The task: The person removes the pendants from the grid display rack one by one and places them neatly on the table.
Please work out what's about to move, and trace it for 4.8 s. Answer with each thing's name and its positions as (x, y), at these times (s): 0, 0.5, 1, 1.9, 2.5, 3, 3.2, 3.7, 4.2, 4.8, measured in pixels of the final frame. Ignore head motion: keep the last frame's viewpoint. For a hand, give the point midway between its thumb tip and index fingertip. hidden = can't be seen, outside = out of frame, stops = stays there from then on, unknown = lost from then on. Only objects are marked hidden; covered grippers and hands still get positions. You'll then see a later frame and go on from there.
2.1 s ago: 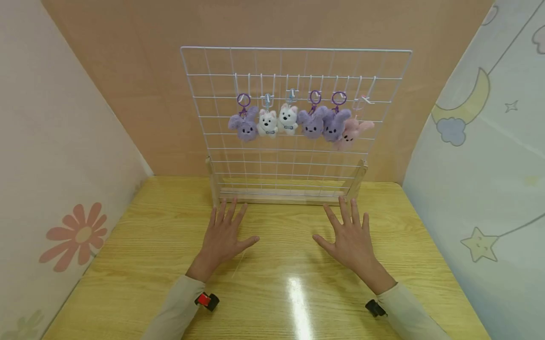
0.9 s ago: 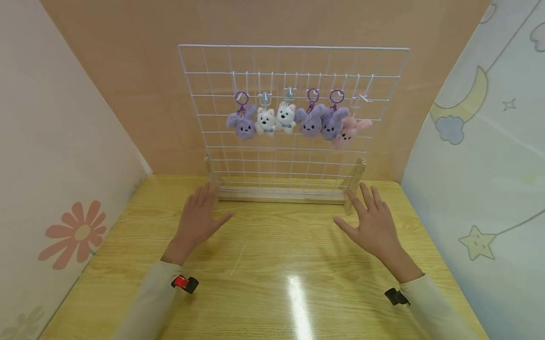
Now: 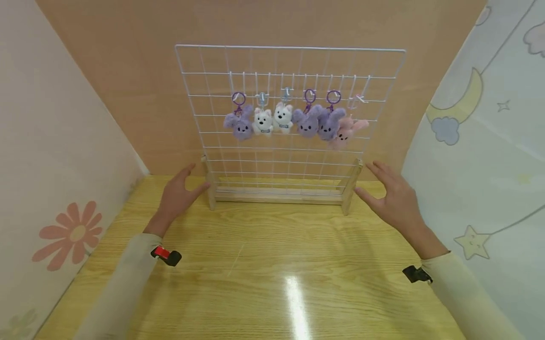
pink bunny plush pendant: (347, 131) (347, 131) (347, 131) (347, 131) (347, 131) (345, 130) (346, 130) (349, 132) (351, 136) (355, 140)
left hand: (203, 174) (205, 164) (207, 160) stops
right hand: (367, 177) (377, 149) (378, 121) (364, 106) (364, 100) (364, 100) (365, 100) (370, 96) (374, 98) (377, 101)

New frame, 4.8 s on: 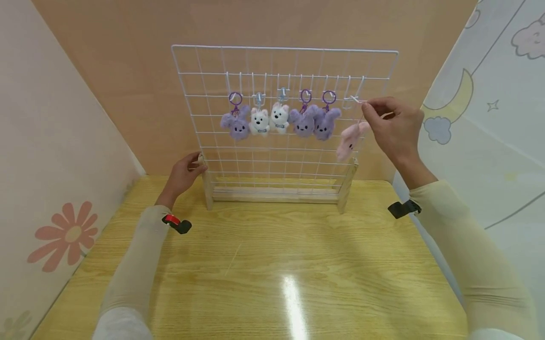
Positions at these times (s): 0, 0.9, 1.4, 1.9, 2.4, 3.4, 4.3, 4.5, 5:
pink bunny plush pendant: (350, 140) (355, 173) (356, 190) (357, 206) (354, 222) (353, 237) (343, 234) stops
right hand: (371, 101) (376, 143) (377, 165) (377, 184) (374, 202) (370, 220) (353, 214) (351, 214) (347, 214)

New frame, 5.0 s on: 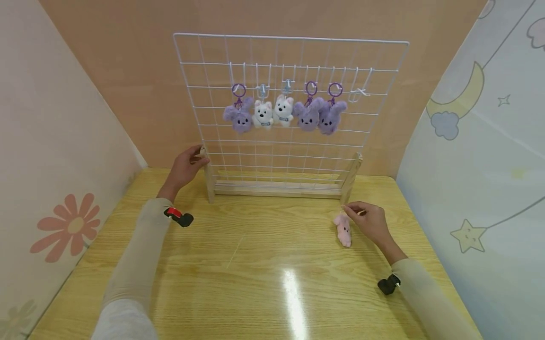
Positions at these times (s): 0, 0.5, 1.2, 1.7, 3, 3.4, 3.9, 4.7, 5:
right hand: (350, 210) (345, 211) (340, 213) (342, 211) (357, 150) (362, 124) (357, 106) (346, 94) (345, 93)

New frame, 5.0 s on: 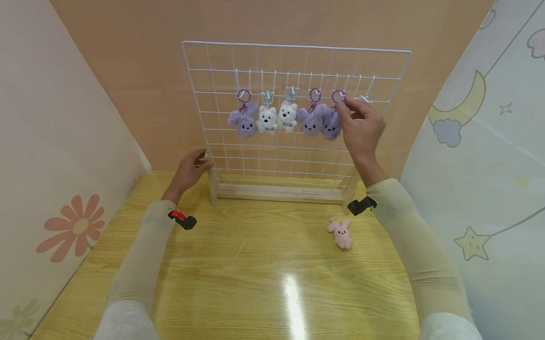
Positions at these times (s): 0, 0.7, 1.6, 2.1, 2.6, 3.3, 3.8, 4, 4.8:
purple bunny plush pendant: (332, 125) (331, 125) (337, 128) (343, 136) (341, 156) (338, 183) (333, 200) (331, 206) (324, 227)
right hand: (348, 99) (348, 97) (355, 98) (362, 106) (360, 129) (353, 158) (347, 178) (344, 184) (334, 207)

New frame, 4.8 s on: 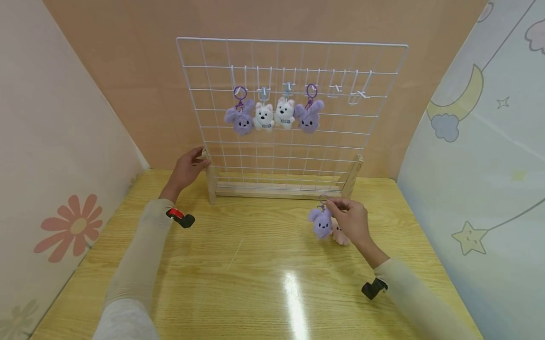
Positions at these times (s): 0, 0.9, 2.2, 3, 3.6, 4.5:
right hand: (332, 203) (327, 215) (322, 213) (322, 215) (331, 191) (336, 130)

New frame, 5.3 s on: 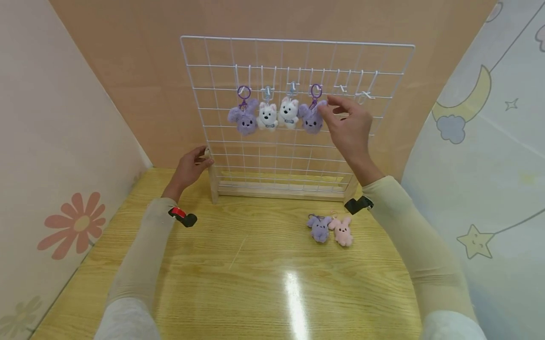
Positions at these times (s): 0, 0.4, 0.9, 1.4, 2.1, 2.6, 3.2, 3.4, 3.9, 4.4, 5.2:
purple bunny plush pendant: (312, 118) (312, 118) (311, 119) (312, 120) (315, 123) (318, 126) (316, 142) (314, 150) (311, 169) (310, 187) (304, 211)
right hand: (329, 99) (323, 93) (323, 91) (326, 91) (332, 93) (337, 96) (334, 115) (332, 124) (326, 146) (323, 166) (316, 191)

